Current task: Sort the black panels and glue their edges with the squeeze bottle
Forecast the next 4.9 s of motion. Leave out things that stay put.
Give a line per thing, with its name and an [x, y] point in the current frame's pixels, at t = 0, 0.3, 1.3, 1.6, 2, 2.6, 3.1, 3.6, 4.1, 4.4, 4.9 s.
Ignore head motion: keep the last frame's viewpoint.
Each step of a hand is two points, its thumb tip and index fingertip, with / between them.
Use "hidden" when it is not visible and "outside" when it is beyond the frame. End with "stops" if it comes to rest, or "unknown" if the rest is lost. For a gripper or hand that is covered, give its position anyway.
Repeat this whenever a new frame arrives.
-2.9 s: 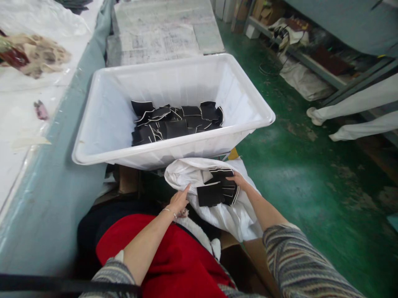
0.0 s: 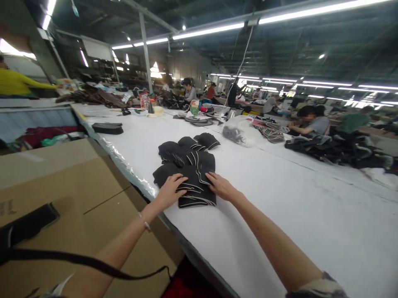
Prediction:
stack of black panels: [200, 180] [220, 173] [237, 200] [241, 206] stops
left hand: [184, 189]/[187, 178] [180, 186]/[185, 177] [239, 186]/[240, 186] [192, 187]/[185, 175] [164, 171]/[167, 169] [185, 204]/[186, 184] [203, 188]/[212, 184] [257, 226]/[258, 227] [205, 186]/[192, 178] [201, 184]/[191, 172] [204, 180]/[194, 170]
right hand: [211, 185]/[206, 173] [229, 173]/[225, 158] [239, 190]/[242, 192] [251, 198]/[246, 193] [250, 198]/[243, 179] [249, 199]/[238, 179] [253, 198]/[238, 181] [243, 194]/[238, 182] [250, 200]/[238, 181] stops

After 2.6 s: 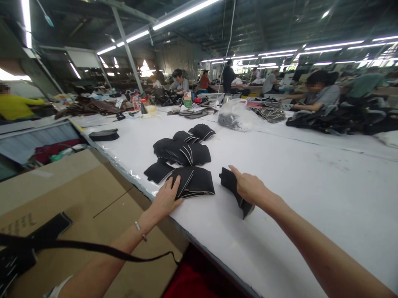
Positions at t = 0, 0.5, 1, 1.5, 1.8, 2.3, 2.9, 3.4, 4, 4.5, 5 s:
left hand: [182, 197]/[180, 177] [188, 179]/[198, 173] [251, 209]/[252, 210] [199, 177]/[185, 171] [195, 175]/[184, 165] [198, 172]/[187, 163] [218, 167]/[222, 172] [193, 189]/[186, 173] [183, 187]/[189, 177] [184, 175]/[188, 174] [202, 172]/[203, 174]
right hand: [242, 183]/[230, 166] [247, 182]/[230, 167] [234, 180]/[230, 168] [243, 184]/[231, 168] [243, 185]/[230, 168] [243, 185]/[230, 168] [233, 191]/[228, 171] [241, 185]/[231, 169] [243, 184]/[234, 169] stops

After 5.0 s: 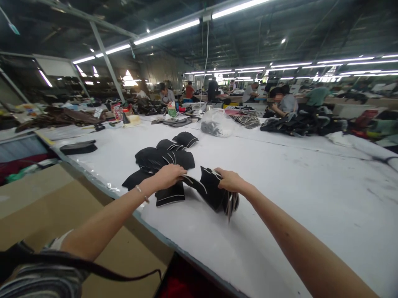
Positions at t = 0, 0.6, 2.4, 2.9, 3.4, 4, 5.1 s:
stack of black panels: [170, 195] [170, 195] [170, 195] [170, 195] [172, 190] [165, 186] [212, 170]
left hand: [182, 178]/[184, 180] [214, 181]/[219, 174] unknown

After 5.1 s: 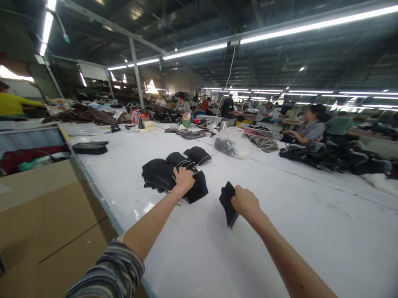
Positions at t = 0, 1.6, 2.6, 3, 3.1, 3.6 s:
stack of black panels: [229, 204] [206, 198] [200, 196] [200, 197] [200, 197] [208, 195]
left hand: [192, 179]/[192, 178] [200, 192]/[203, 186] [179, 178]/[175, 175] [177, 178]/[173, 176] [178, 179]/[176, 175] [204, 195]/[204, 188]

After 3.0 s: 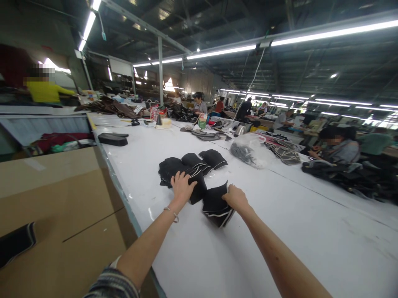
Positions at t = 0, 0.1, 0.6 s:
stack of black panels: [218, 205] [218, 205] [226, 204]
left hand: [195, 181]/[191, 178] [196, 182]/[194, 178] [223, 205]/[223, 196]
right hand: [226, 196]/[229, 192] [226, 196]/[228, 192] [235, 202]/[233, 195]

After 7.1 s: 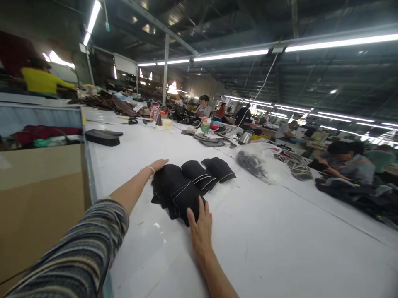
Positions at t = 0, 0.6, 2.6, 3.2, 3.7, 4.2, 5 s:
thick stack of black panels: [177, 193] [164, 199] outside outside outside outside outside
left hand: [170, 160]/[168, 160] [168, 172]/[166, 181] outside outside outside outside outside
right hand: [188, 209]/[199, 197] [176, 216]/[191, 193] outside outside outside outside outside

